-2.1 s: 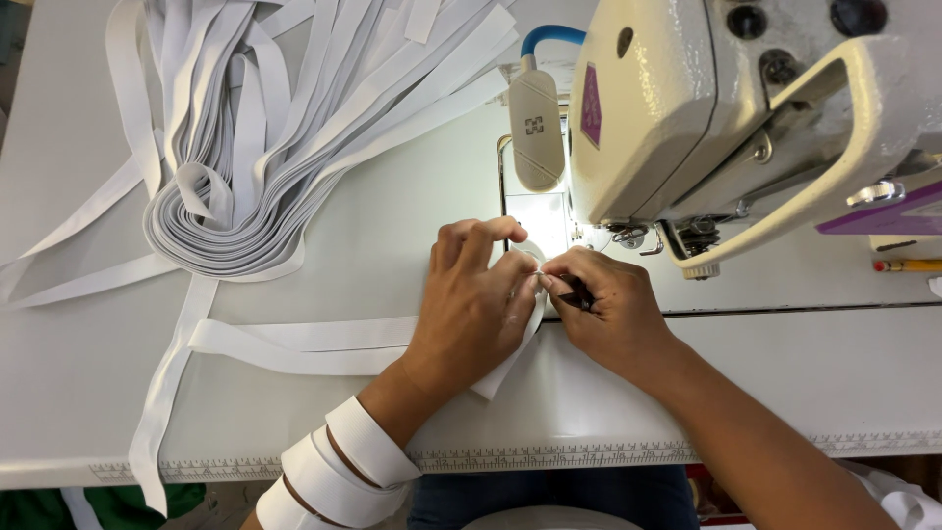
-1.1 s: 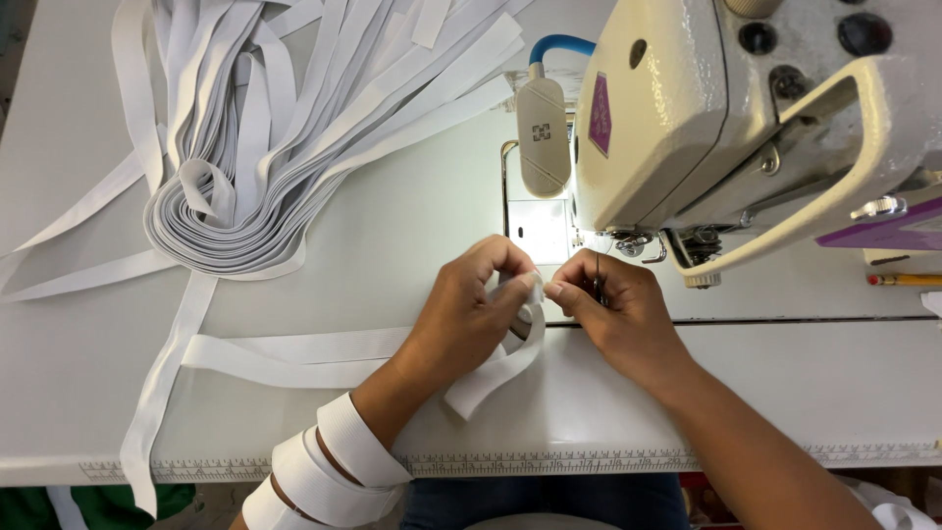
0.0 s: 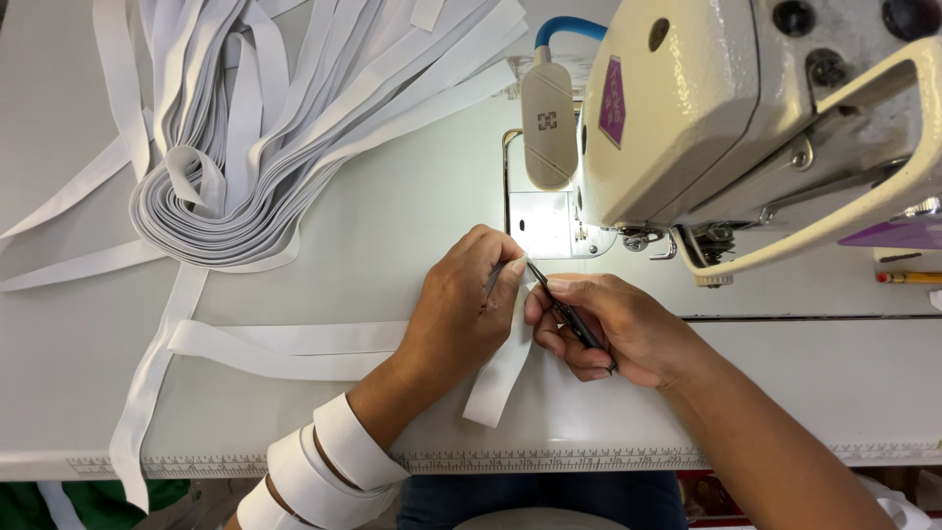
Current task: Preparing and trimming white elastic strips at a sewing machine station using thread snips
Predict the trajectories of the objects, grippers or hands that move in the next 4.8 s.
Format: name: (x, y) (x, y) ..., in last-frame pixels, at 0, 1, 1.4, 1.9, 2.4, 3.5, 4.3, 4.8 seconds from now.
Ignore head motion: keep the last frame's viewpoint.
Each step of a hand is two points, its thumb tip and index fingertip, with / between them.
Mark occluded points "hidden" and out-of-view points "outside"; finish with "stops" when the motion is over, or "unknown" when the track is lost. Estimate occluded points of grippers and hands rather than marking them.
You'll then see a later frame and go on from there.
white elastic strip: (500, 371) (496, 367) (527, 365) (572, 436) (572, 397) (490, 374) stops
black thread snips: (570, 318) (562, 266) (570, 278) (647, 408) (664, 368) (573, 278) (570, 286) (567, 286)
left hand: (513, 254)/(521, 274) (520, 262)/(531, 275) (507, 272)/(513, 270) (554, 448)/(573, 435) (560, 412)/(564, 398) (527, 278)/(539, 263) stops
right hand: (549, 281)/(531, 319) (569, 270)/(551, 301) (568, 289)/(552, 301) (591, 431)/(583, 346) (622, 379)/(626, 401) (558, 287)/(578, 277) (557, 292)/(581, 289) (557, 291)/(581, 290)

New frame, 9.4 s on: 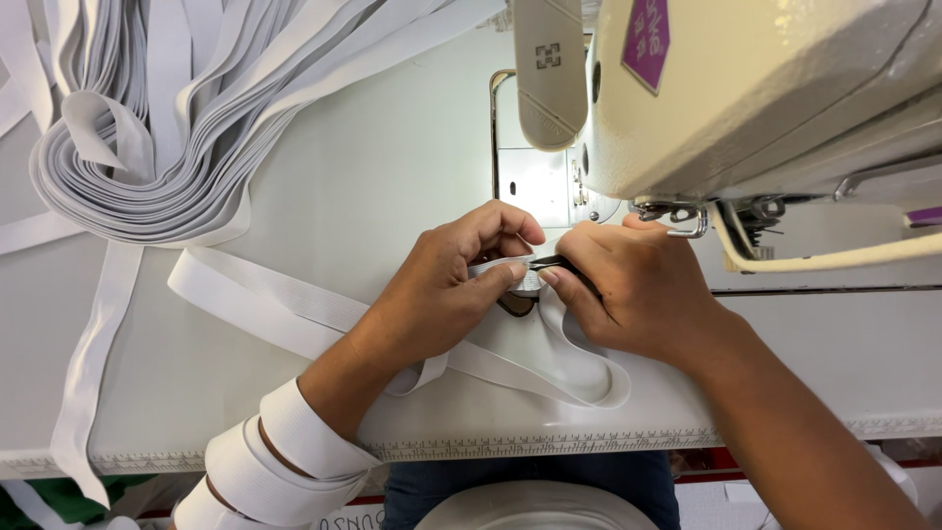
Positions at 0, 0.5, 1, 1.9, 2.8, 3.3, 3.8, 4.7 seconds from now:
white elastic strip: (478, 362) (477, 362) (478, 362) (478, 360) (476, 361) (477, 361) (476, 362) (545, 354)
black thread snips: (556, 265) (551, 263) (551, 277) (557, 268) (553, 267) (554, 268) (547, 268) (626, 357)
left hand: (516, 267)/(540, 247) (514, 261)/(535, 246) (517, 263)/(526, 248) (519, 263)/(534, 251) (516, 266)/(536, 254) (516, 268)/(537, 253) (520, 271)/(543, 257) (533, 380)/(562, 336)
right hand: (556, 270)/(575, 270) (548, 272)/(575, 275) (554, 289)/(576, 286) (558, 279)/(581, 274) (553, 271)/(578, 277) (556, 275)/(582, 278) (547, 274)/(573, 277) (577, 349)/(560, 335)

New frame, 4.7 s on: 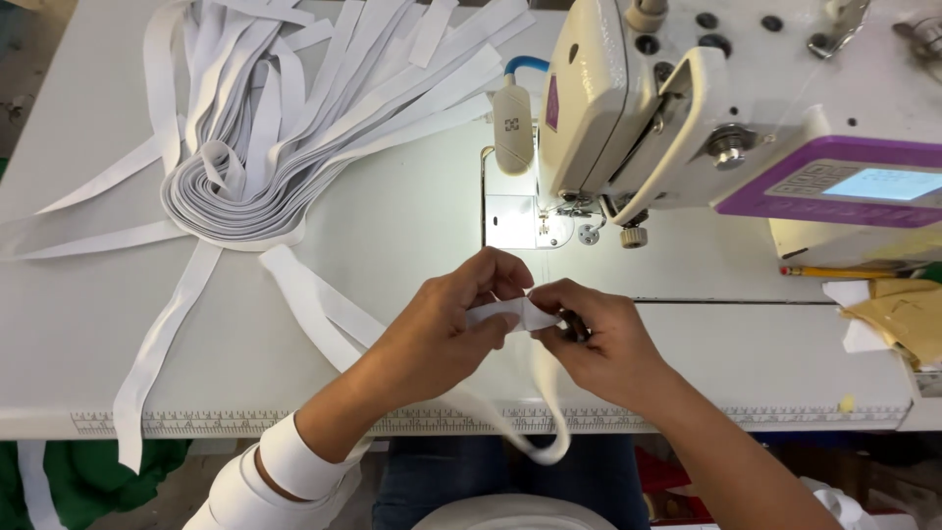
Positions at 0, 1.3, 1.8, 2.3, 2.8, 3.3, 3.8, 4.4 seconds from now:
white elastic strip: (515, 314) (389, 363) (393, 362) (391, 355) (456, 338) (462, 318) (470, 319) (470, 318)
black thread snips: (574, 325) (603, 375) (605, 374) (576, 342) (545, 309) (534, 287) stops
left hand: (505, 318)/(524, 288) (545, 325)/(547, 333) (539, 322)/(556, 327) (528, 301)/(532, 298) (491, 234)/(492, 244) (489, 237)/(494, 246) stops
right hand: (541, 324)/(527, 309) (571, 340)/(553, 332) (575, 336)/(551, 326) (547, 305)/(535, 309) (520, 265)/(502, 288) (527, 256)/(507, 293) stops

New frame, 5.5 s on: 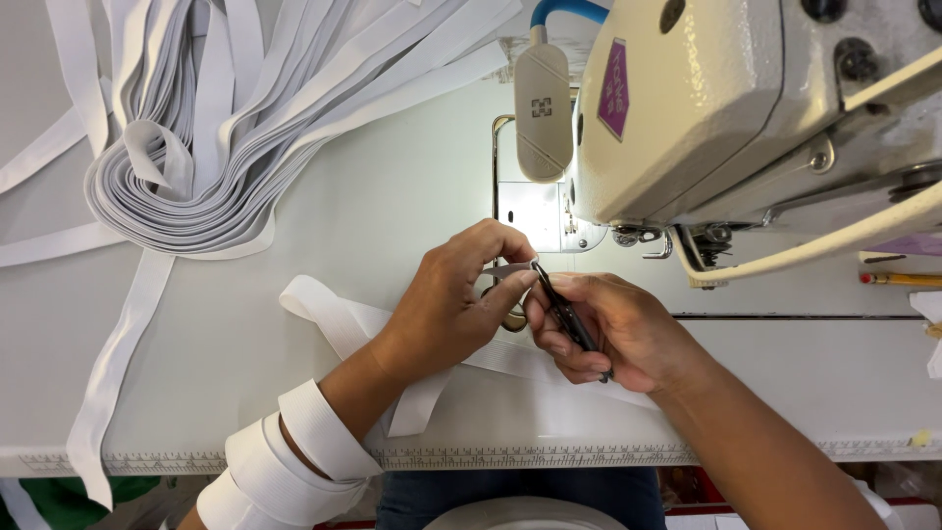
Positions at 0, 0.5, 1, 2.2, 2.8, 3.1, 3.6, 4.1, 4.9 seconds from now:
white elastic strip: (493, 356) (497, 355) (503, 359) (544, 481) (639, 509) (608, 479) (568, 404) (463, 454) (464, 443)
black thread snips: (567, 318) (568, 318) (569, 323) (676, 393) (671, 439) (661, 412) (611, 341) (542, 317) (546, 319)
left hand: (525, 271)/(532, 268) (520, 256)/(535, 260) (522, 266)/(536, 269) (567, 369)/(576, 378) (602, 412)/(600, 409) (583, 396)/(598, 401) (502, 278)/(507, 279) (503, 251)/(512, 259) (509, 260)/(520, 267)
right hand: (556, 277)/(534, 320) (559, 277)/(534, 320) (555, 283)/(534, 323) (604, 396)/(610, 317) (617, 407)/(610, 422) (608, 383)/(604, 406) (567, 340)/(571, 324) (536, 270)/(506, 311) (539, 272)/(512, 313)

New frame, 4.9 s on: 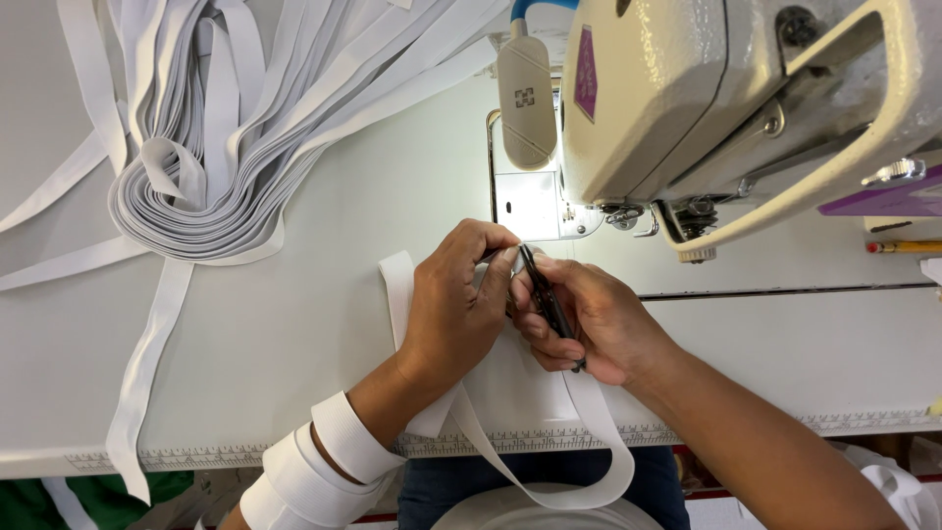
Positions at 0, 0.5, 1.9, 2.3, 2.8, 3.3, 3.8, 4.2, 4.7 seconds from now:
white elastic strip: (471, 424) (469, 425) (458, 409) (453, 398) (455, 397) (455, 398) (457, 408) stops
black thread snips: (548, 303) (559, 308) (582, 302) (543, 301) (546, 302) stops
left hand: (507, 247)/(517, 252) (528, 265)/(536, 268) (525, 265)/(536, 267) (494, 244)/(499, 249) (496, 241)/(504, 255) (511, 257)/(518, 263) (499, 245)/(512, 257) stops
right hand: (538, 257)/(514, 299) (541, 255)/(538, 305) (549, 274)/(541, 279) (536, 271)/(509, 301) (537, 265)/(509, 305) (540, 269)/(515, 306) stops

